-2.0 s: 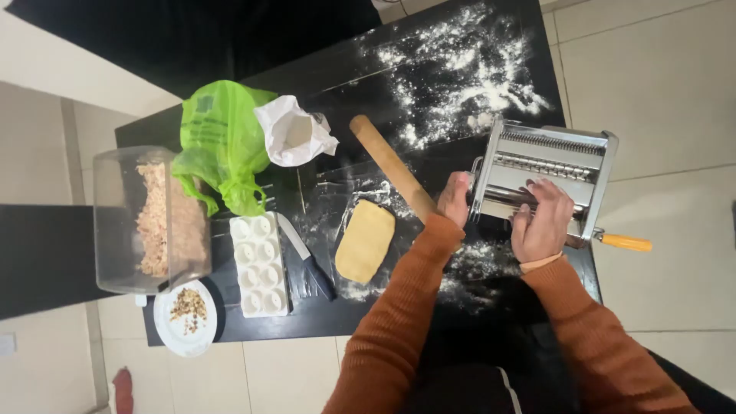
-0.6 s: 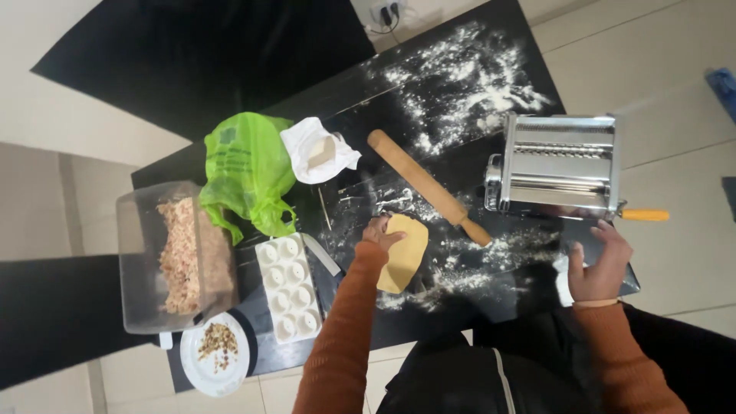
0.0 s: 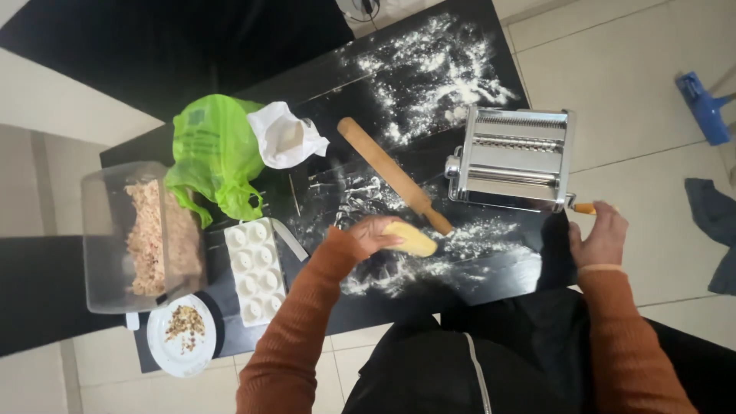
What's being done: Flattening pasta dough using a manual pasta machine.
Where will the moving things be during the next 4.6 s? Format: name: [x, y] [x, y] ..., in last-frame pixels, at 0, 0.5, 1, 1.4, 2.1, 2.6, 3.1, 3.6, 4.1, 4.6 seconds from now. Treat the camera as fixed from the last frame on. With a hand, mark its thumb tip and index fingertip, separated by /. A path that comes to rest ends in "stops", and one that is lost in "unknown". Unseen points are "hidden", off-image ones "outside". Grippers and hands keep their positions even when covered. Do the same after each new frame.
yellow pasta dough sheet: [409, 239] [543, 149] [545, 139] [544, 143] [543, 141] [540, 135] [537, 144] [535, 153] stops
left hand: [400, 239]/[406, 225] [522, 154]/[532, 141] [524, 134]/[535, 124] [527, 136]/[536, 128] [529, 129]/[539, 117] [529, 121]/[538, 113] [522, 128]/[530, 118] [519, 134]/[528, 126] [520, 137]/[528, 128] [546, 142]/[540, 126]
right hand: [573, 223]/[595, 203] [574, 212]/[582, 197] [575, 217]/[582, 205] [595, 238]/[593, 234] [688, 204]/[687, 205] [633, 129]/[636, 129] [605, 248]/[595, 241] [660, 248]/[677, 248] [660, 135]/[669, 136] [596, 200]/[598, 194]

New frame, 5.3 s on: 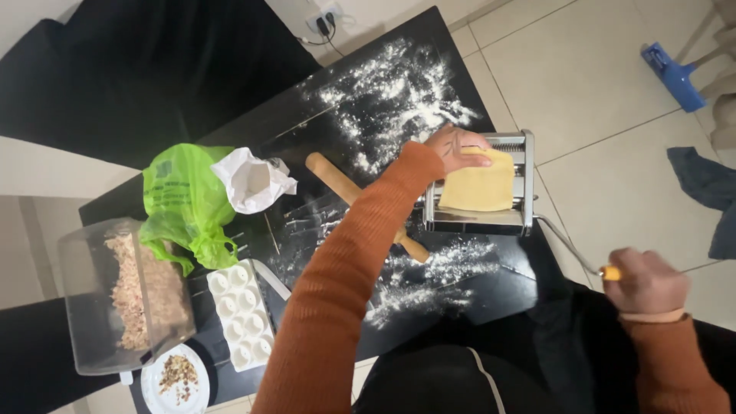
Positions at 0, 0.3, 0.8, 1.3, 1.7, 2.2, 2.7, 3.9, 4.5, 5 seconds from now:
yellow pasta dough sheet: [480, 183] [482, 186] [476, 184] [473, 192] [471, 195] [477, 186] [492, 200] [501, 221] [496, 216] [491, 224]
steel pasta machine with orange-handled crank: [480, 181] [483, 187] [485, 190] [484, 187] [483, 185] [485, 179] [478, 181] [479, 192] [474, 188] [473, 194]
left hand: [490, 165]/[492, 156] [498, 174]/[489, 158] [496, 182]/[487, 164] [494, 186]/[485, 170] [492, 191]/[481, 175] [490, 196]/[487, 183] [498, 208]/[486, 198] [504, 228]/[494, 208] [500, 228]/[491, 202] [499, 232]/[489, 206]
right hand: [610, 275]/[611, 266] [633, 224]/[643, 223] [567, 194]/[572, 189] [594, 290]/[594, 274] [629, 214]/[651, 205] [569, 168]/[584, 158] [558, 237]/[559, 226] [622, 205]/[638, 203] [552, 232]/[549, 230] [558, 295]/[547, 283]

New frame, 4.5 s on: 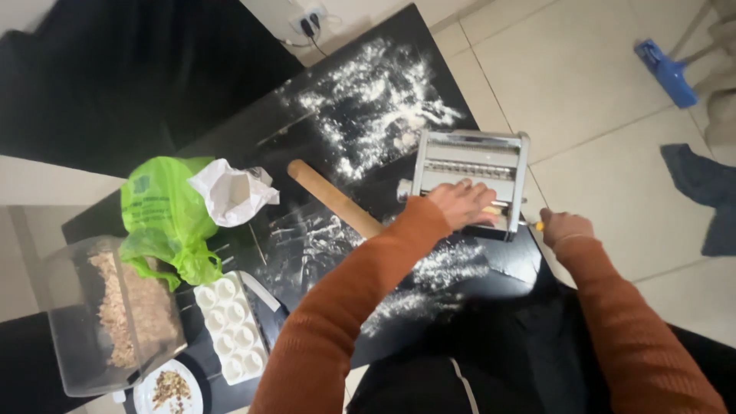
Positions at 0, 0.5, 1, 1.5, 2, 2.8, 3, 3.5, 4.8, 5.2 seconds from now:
yellow pasta dough sheet: [491, 210] [487, 218] [452, 226] [452, 226] [452, 226] [452, 226] [452, 226] [452, 226] hidden hidden
steel pasta machine with orange-handled crank: [469, 183] [468, 189] [469, 192] [467, 199] [468, 196] [453, 181] [446, 174] [444, 167] [446, 173] [430, 182]
left hand: [497, 222]/[486, 196] [496, 226]/[484, 200] [406, 187]/[417, 183] [404, 208]/[418, 196] [408, 212]/[423, 199] [447, 232]/[435, 196] [454, 225]/[440, 174] [458, 230]/[435, 164] [451, 228]/[433, 162] [399, 192]/[385, 161]
right hand: [549, 223]/[546, 221] [559, 286]/[547, 274] [589, 272]/[580, 270] [564, 270]/[550, 267] [538, 255]/[535, 255] [554, 256]/[561, 237] [554, 249]/[563, 253] [593, 184]/[602, 196] [564, 266]/[560, 250] [577, 182]/[578, 141]

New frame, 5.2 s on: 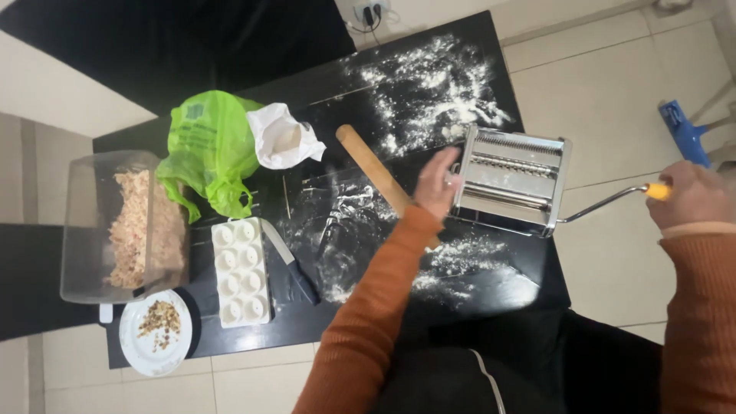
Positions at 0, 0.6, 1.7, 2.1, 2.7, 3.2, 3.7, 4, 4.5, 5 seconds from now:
steel pasta machine with orange-handled crank: [511, 179] [513, 177] [518, 173] [518, 174] [511, 169] [499, 170] [492, 173] stops
left hand: [466, 186]/[456, 153] [452, 179]/[451, 181] [456, 169]/[454, 196] [451, 169]/[454, 178] [448, 219]/[445, 204] [469, 218]/[454, 204] [491, 210]/[481, 186] [468, 208]/[463, 197] [459, 213]/[452, 210] [456, 228]/[447, 221]
right hand: [673, 207]/[686, 165] [522, 204]/[524, 186] [521, 201]/[527, 180] [516, 199]/[522, 178] [535, 227]/[543, 220] [513, 233]/[524, 230] [509, 234]/[523, 229] [514, 232]/[523, 228] [495, 222]/[504, 220] [491, 243]/[502, 244]

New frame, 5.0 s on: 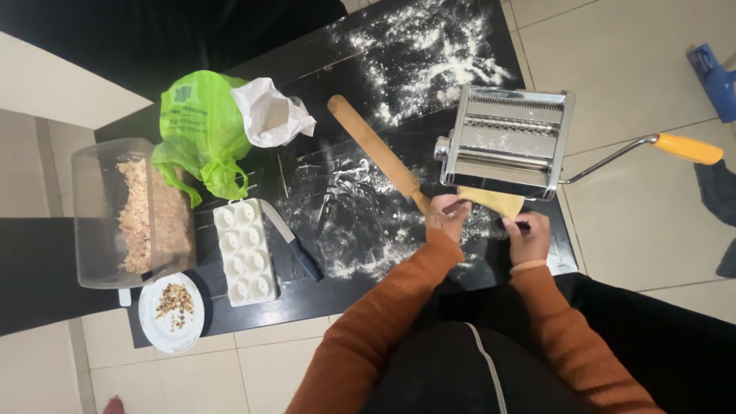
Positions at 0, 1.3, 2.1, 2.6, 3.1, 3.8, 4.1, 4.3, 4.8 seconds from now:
yellow pasta dough sheet: [492, 201] [492, 217] [556, 157] [557, 117] [570, 114] [583, 113] [579, 116] [562, 123] [551, 127]
steel pasta machine with orange-handled crank: [507, 140] [507, 140] [507, 140] [507, 140] [507, 140] [506, 153] [503, 156] [498, 155] [508, 152]
left hand: [469, 205]/[458, 197] [480, 229]/[494, 228] [608, 137]/[604, 115] [618, 87]/[598, 65] [620, 88]/[602, 68] [624, 96]/[614, 73] [622, 101]/[614, 74] [610, 109]/[594, 91] [599, 103]/[569, 86]
right hand: [507, 219]/[519, 219] [496, 253]/[508, 230] [524, 205]/[522, 197] [533, 158]/[529, 150] [622, 167]/[639, 148] [653, 143]/[662, 128] [642, 140]/[642, 129] [605, 162]/[601, 149] [611, 273]/[610, 267]

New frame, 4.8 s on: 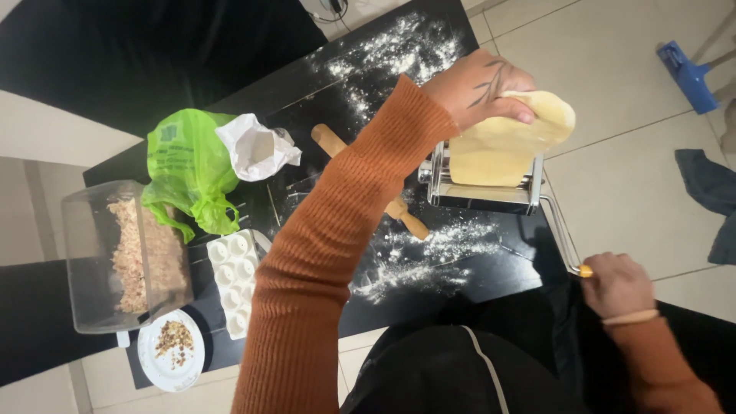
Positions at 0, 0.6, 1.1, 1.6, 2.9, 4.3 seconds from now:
yellow pasta dough sheet: [504, 143] [493, 138] [489, 149] [496, 150] [486, 161] [491, 177]
steel pasta machine with orange-handled crank: [485, 163] [478, 161] [477, 164] [483, 167] [479, 169] [483, 179]
left hand: [539, 120]/[516, 105] [520, 118]/[500, 111] [513, 126]/[497, 118] [523, 128]/[517, 114] [515, 141]/[511, 130] [521, 162]/[515, 147]
right hand: [591, 272]/[588, 266] [593, 144]/[591, 142] [580, 271]/[571, 265] [639, 174]/[638, 174] [633, 166]/[636, 169] [634, 204]/[641, 216]

